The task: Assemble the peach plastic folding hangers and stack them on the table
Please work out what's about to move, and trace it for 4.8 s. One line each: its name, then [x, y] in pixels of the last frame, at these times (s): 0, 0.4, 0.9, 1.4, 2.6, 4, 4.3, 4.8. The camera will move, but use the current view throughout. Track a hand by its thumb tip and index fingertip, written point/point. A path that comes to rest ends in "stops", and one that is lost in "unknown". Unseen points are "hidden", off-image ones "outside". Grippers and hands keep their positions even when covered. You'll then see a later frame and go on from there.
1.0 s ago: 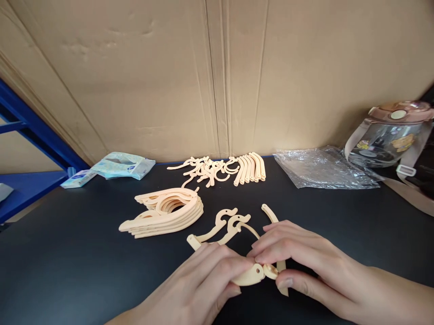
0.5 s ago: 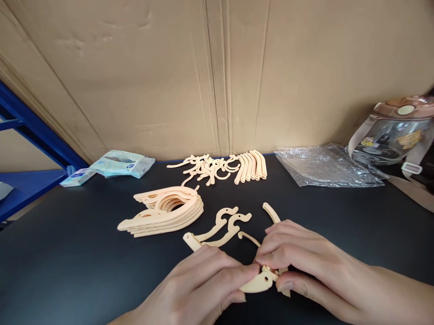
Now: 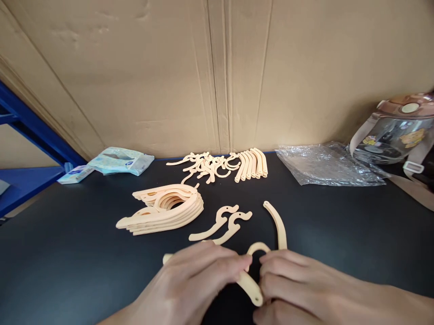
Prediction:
peach plastic hanger hook: [260, 248] [263, 220] [257, 234] [252, 244] [260, 222] [262, 236] [264, 233] [269, 229]
peach plastic hanger arm: [220, 268] [219, 256] [220, 257] hidden hidden [222, 264] stops
left hand: [232, 281]/[255, 270] [230, 273]/[256, 271] [231, 277]/[261, 280] unknown
right hand: [274, 317]/outside [275, 269]/[263, 268] [274, 274]/[262, 270] [268, 305]/[269, 306] [273, 262]/[262, 262] [266, 283]/[256, 279] [266, 279]/[260, 283] [265, 274]/[260, 283]

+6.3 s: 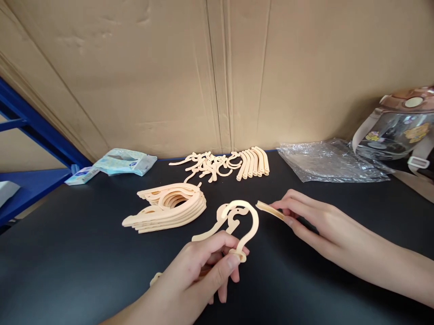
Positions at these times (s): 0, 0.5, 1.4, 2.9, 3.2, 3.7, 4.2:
peach plastic hanger hook: [250, 219] [245, 217] [268, 238] [269, 215] [277, 190] [281, 184] [286, 190]
peach plastic hanger arm: [198, 269] [197, 269] [209, 287] [215, 253] [237, 223] [238, 225] [240, 233]
peach plastic hanger arm: [277, 214] [287, 273] hidden [284, 244] [290, 211] [297, 210] [302, 216]
left hand: [245, 251]/[245, 263] [243, 249]/[250, 255] [264, 280]/[269, 306] [258, 253]/[265, 264] [277, 220]/[279, 224] [280, 222]/[283, 219] [283, 229]/[281, 231]
right hand: [285, 219]/[272, 217] [277, 259]/[272, 264] unknown

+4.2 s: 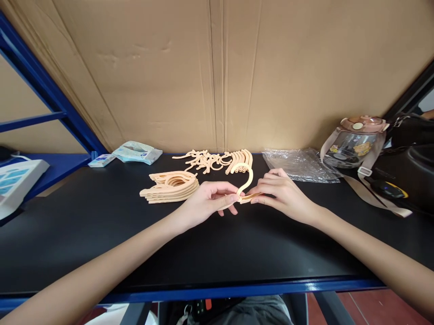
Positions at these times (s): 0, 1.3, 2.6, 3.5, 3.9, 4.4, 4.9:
peach plastic hanger hook: [248, 176] [246, 182] [248, 178] [241, 183] stops
peach plastic hanger arm: [217, 200] [207, 205] [241, 215] [229, 218] [229, 220] [231, 218] [230, 215]
peach plastic hanger arm: [259, 195] [262, 202] [272, 192] [271, 196] [267, 197] stops
peach plastic hanger end clip: hidden hidden [218, 195] [210, 207] [205, 208] [210, 219] [209, 217]
left hand: [241, 197]/[243, 201] [238, 200]/[240, 200] [221, 196]/[218, 191] [217, 207]/[202, 216] [211, 205]/[204, 220] [226, 225]/[205, 229] [222, 224]/[206, 229]
right hand: [251, 201]/[248, 198] [244, 199]/[250, 208] [252, 201]/[250, 197] [236, 216]/[235, 217] [234, 223]/[231, 219] [235, 221]/[233, 218] [234, 218]/[234, 215]

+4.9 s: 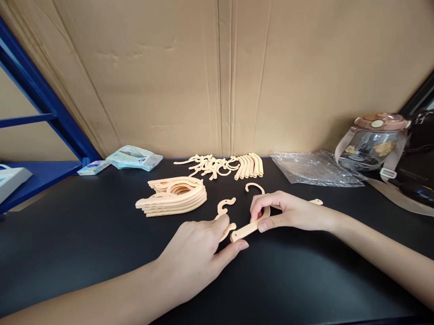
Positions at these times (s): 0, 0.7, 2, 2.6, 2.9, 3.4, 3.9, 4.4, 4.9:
peach plastic hanger hook: [260, 189] [258, 188] [250, 191] [249, 191] [248, 196] [249, 196] [248, 205] [236, 209] hidden
peach plastic hanger arm: [250, 228] [245, 228] [259, 242] [256, 244] [245, 231] [243, 226] [240, 238] [236, 247] [231, 256]
peach plastic hanger arm: [298, 206] [297, 207] [293, 204] [287, 207] [285, 206] [289, 203] [284, 208] [276, 213] [262, 221]
peach plastic hanger end clip: [226, 232] [220, 235] [232, 258] [239, 238] [235, 230] [230, 218] [228, 229] hidden hidden
peach plastic hanger end clip: [220, 211] [220, 211] [220, 211] [220, 211] [220, 211] [216, 202] [241, 216] [260, 210] [272, 194]
left hand: [241, 241]/[221, 248] [231, 237]/[214, 250] [225, 261]/[230, 270] [238, 278]/[239, 253] [214, 241]/[243, 239] [204, 225]/[227, 216] [206, 224]/[235, 221] [232, 252]/[250, 225] [223, 256]/[244, 248]
right hand: [259, 233]/[255, 228] [250, 231]/[250, 228] [253, 206]/[249, 207] [255, 197]/[250, 200] [256, 193]/[252, 198] [257, 204]/[256, 207] [257, 220]/[246, 196] [265, 202]/[260, 208] [277, 176]/[273, 185]

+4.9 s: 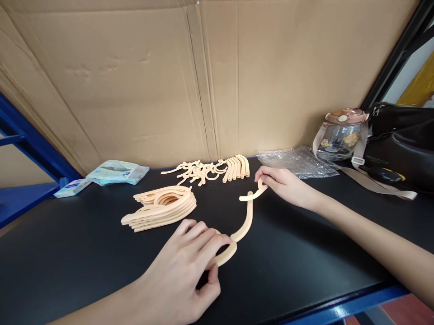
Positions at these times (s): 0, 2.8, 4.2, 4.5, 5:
peach plastic hanger hook: hidden [180, 236] [172, 236] stops
peach plastic hanger arm: [220, 259] [152, 262] [152, 257] stops
peach plastic hanger arm: [248, 221] [236, 244] [229, 238] [232, 241] [233, 241]
peach plastic hanger end clip: [256, 193] [300, 221] [264, 208] [263, 214] [265, 217]
left hand: [214, 260]/[233, 249] [210, 264]/[238, 248] [224, 250]/[213, 263] [224, 253]/[213, 268] [224, 255]/[213, 270]
right hand: [260, 176]/[258, 184] [295, 237]/[280, 231] [256, 214]/[249, 220] [252, 228]/[255, 227] [248, 226]/[256, 226]

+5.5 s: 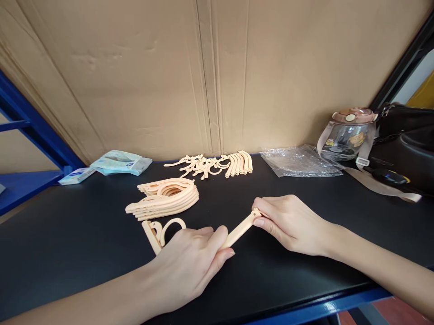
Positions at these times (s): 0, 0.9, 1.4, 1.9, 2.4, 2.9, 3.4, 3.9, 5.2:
peach plastic hanger hook: [174, 223] [177, 221] [177, 224] [226, 243] [237, 243] [229, 210] [241, 223] [236, 221] [165, 168]
peach plastic hanger arm: [155, 244] [156, 245] [157, 242] [208, 262] [223, 261] [221, 242] [237, 253] [235, 249] [161, 181]
peach plastic hanger arm: [236, 235] [241, 242] [240, 245] [270, 247] [273, 235] [264, 229] [264, 209] [250, 201] [165, 163]
peach plastic hanger end clip: [157, 229] [158, 230] [161, 228] hidden hidden hidden [222, 244] [220, 242] [145, 179]
peach plastic hanger end clip: [269, 214] [278, 223] [280, 222] [291, 197] [282, 187] [277, 216] [252, 193] [238, 193] [144, 169]
left hand: [227, 244]/[215, 259] [231, 252]/[215, 268] [232, 256]/[219, 263] [204, 270]/[243, 243] [228, 264]/[244, 250] [225, 241]/[235, 226] [227, 256]/[237, 230] [228, 251]/[236, 221] [160, 182]/[159, 160]
right hand: [253, 221]/[264, 224] [257, 230]/[273, 233] [249, 240]/[268, 231] [288, 211]/[282, 213] [274, 185]/[284, 186] [264, 227]/[254, 217] [270, 204]/[262, 205] [258, 220]/[255, 219] [246, 196]/[243, 193]

